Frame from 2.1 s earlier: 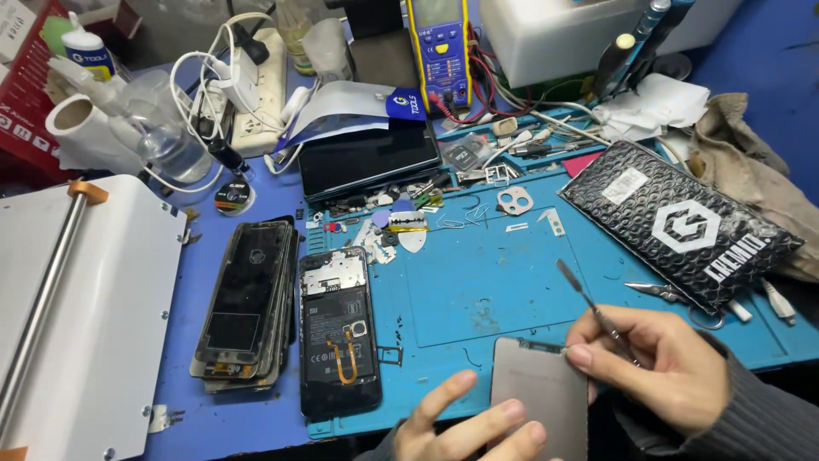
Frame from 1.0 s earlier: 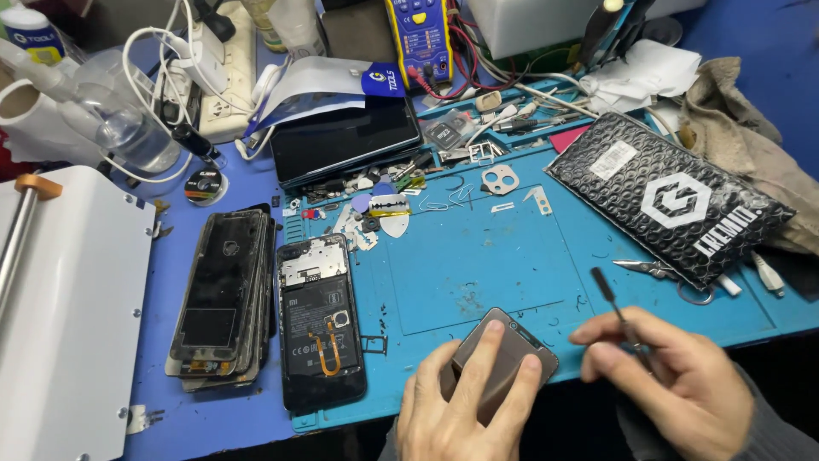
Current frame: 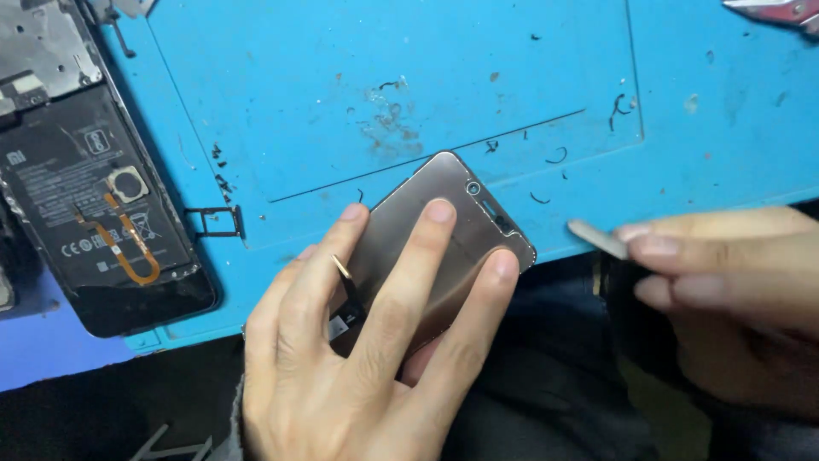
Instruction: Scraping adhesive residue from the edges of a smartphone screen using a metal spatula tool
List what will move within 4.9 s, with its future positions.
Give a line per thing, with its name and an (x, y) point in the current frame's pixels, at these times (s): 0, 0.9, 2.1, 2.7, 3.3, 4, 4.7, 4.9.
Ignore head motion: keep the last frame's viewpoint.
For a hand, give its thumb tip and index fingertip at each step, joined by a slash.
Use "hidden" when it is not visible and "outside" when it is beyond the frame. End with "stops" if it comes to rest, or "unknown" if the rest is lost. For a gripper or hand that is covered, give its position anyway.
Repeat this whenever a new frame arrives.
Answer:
silver-backed smartphone screen: (407, 266) (379, 260) (372, 266) (376, 269) (401, 268) (385, 245) stops
metal spatula: (612, 245) (586, 269) (577, 257) (559, 256) (538, 258) (530, 227) (528, 231) (536, 236)
left hand: (477, 269)/(506, 246) (470, 295)/(490, 245) (471, 292)/(494, 258) (491, 302)/(510, 263) (503, 259)/(453, 208) (494, 236)/(440, 180) (498, 237)/(442, 178) (500, 237)/(445, 178)
right hand: (655, 268)/(675, 258) (672, 326)/(605, 275) (668, 325)/(609, 268) (659, 360)/(604, 286) (609, 274)/(551, 263) (576, 283)/(552, 239) (582, 290)/(555, 247) (576, 275)/(553, 256)

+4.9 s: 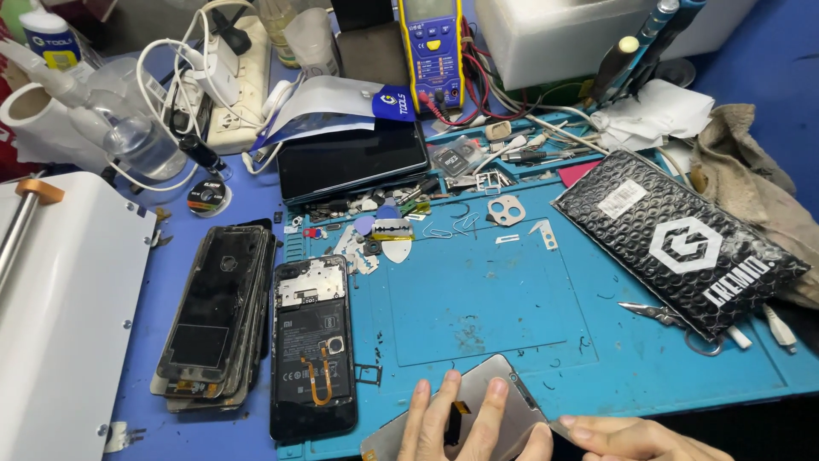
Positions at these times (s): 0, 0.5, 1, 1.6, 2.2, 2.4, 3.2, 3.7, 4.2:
silver-backed smartphone screen: (458, 423) (460, 421) (460, 421) (465, 397) (473, 407) (470, 403) (464, 409) stops
metal spatula: (562, 430) (561, 426) (562, 430) outside (582, 435) (587, 430) (595, 423) (602, 436) (598, 434)
left hand: (536, 428)/(498, 381) (537, 427)/(501, 382) (538, 427)/(501, 383) (524, 413)/(546, 398) (534, 425)/(548, 409) (532, 420)/(546, 405) (526, 426)/(540, 410) (524, 426)/(537, 405) (527, 422)/(533, 403)
right hand: outside/(577, 449) (592, 456)/(581, 454) outside/(576, 445) outside/(592, 431) outside/(593, 440) outside/(599, 440) outside/(639, 447) outside/(620, 444) outside/(618, 441)

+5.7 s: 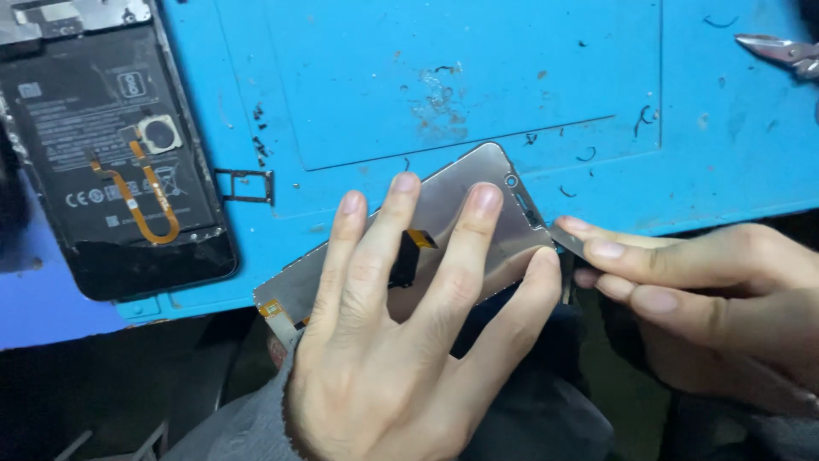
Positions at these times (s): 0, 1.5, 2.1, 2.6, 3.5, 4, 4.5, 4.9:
left hand: (527, 288)/(554, 251) (521, 293)/(554, 249) (523, 293)/(554, 253) (521, 291)/(556, 249) (525, 288)/(556, 249) (520, 296)/(557, 250) (522, 308)/(561, 249) (522, 305)/(558, 250)
right hand: (640, 304)/(580, 256) (641, 298)/(580, 258) (645, 309)/(582, 259) (645, 309)/(580, 259) (636, 296)/(577, 253) (636, 293)/(578, 254) (633, 297)/(578, 255) (631, 290)/(575, 257)

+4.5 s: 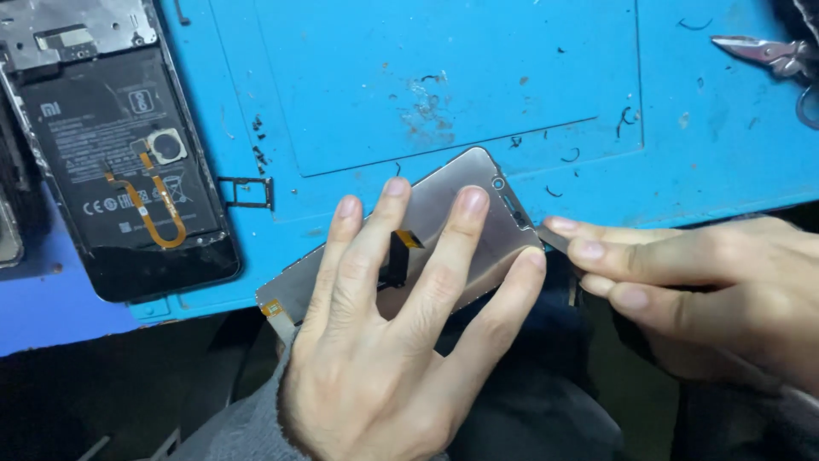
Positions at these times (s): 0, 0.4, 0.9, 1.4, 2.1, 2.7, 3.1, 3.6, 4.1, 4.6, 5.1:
silver-backed smartphone screen: (406, 255) (407, 255) (409, 254) (405, 254) (402, 252) (437, 265) (470, 273) (472, 275) (475, 267) (479, 260) (472, 254)
metal spatula: (558, 242) (561, 241) (560, 238) (559, 234) (579, 255) (766, 207) (722, 169) (649, 170) (617, 198) (663, 177) (685, 153)
left hand: (499, 305)/(539, 249) (500, 303)/(536, 250) (501, 299)/(540, 248) (494, 300)/(534, 249) (489, 310)/(527, 259) (521, 327)/(558, 284) (548, 314)/(592, 280) (541, 327)/(587, 279) (548, 318)/(595, 269) (549, 305)/(595, 262) (553, 296)/(591, 260)
right hand: (625, 297)/(572, 256) (622, 290)/(569, 258) (630, 295)/(569, 250) (618, 291)/(563, 250) (670, 311)/(605, 264) (670, 251)/(586, 238) (617, 232)/(594, 229) (612, 229)/(592, 232) (617, 225)/(627, 222) (668, 214)/(642, 220) (662, 196)/(618, 183)

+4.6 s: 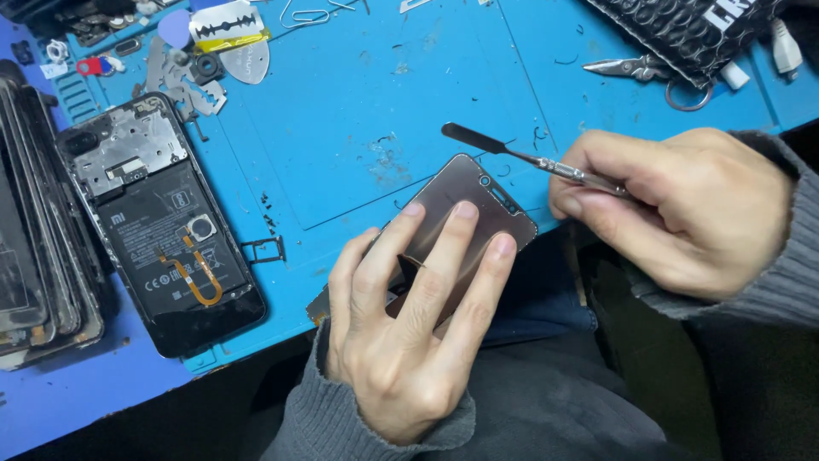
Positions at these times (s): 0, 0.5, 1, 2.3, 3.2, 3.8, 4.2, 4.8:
metal spatula: (571, 173) (575, 153) (547, 161) (629, 171) (553, 155) (584, 169) (626, 161) (560, 148)
right hand: (581, 199)/(568, 207) (567, 187)/(541, 184) (525, 212)/(536, 213) (595, 193)/(589, 202) (520, 198)/(530, 191) (557, 189)/(552, 193) (594, 182)/(592, 206) (527, 208)/(518, 173)

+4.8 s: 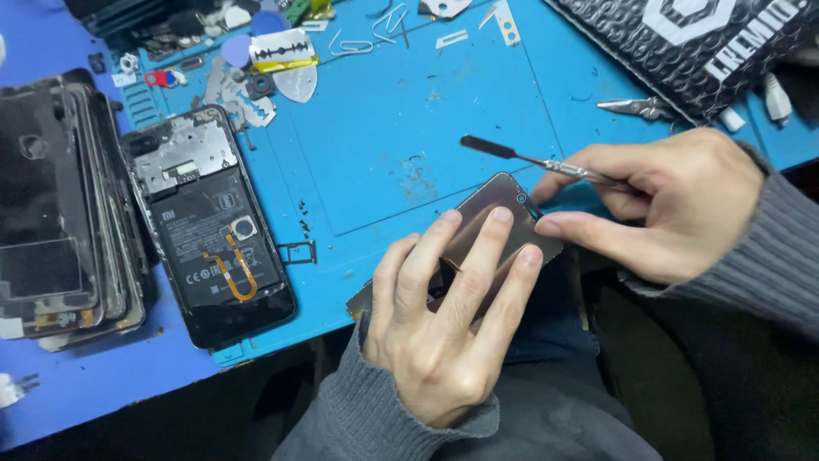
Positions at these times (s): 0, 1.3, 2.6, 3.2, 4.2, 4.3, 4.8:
metal spatula: (578, 172) (592, 184) (572, 179) (640, 184) (567, 168) (560, 173) (589, 187)
left hand: (515, 280)/(532, 249) (530, 276)/(542, 263) (524, 260)/(535, 239) (523, 254)/(531, 238) (521, 256)/(529, 241) (521, 254)/(529, 241) (514, 263)/(529, 244)
right hand: (546, 224)/(539, 192) (593, 217)/(593, 225) (560, 201)/(565, 211) (601, 210)/(604, 218) (531, 194)/(537, 191) (535, 188)/(544, 195) (565, 195)/(566, 198)

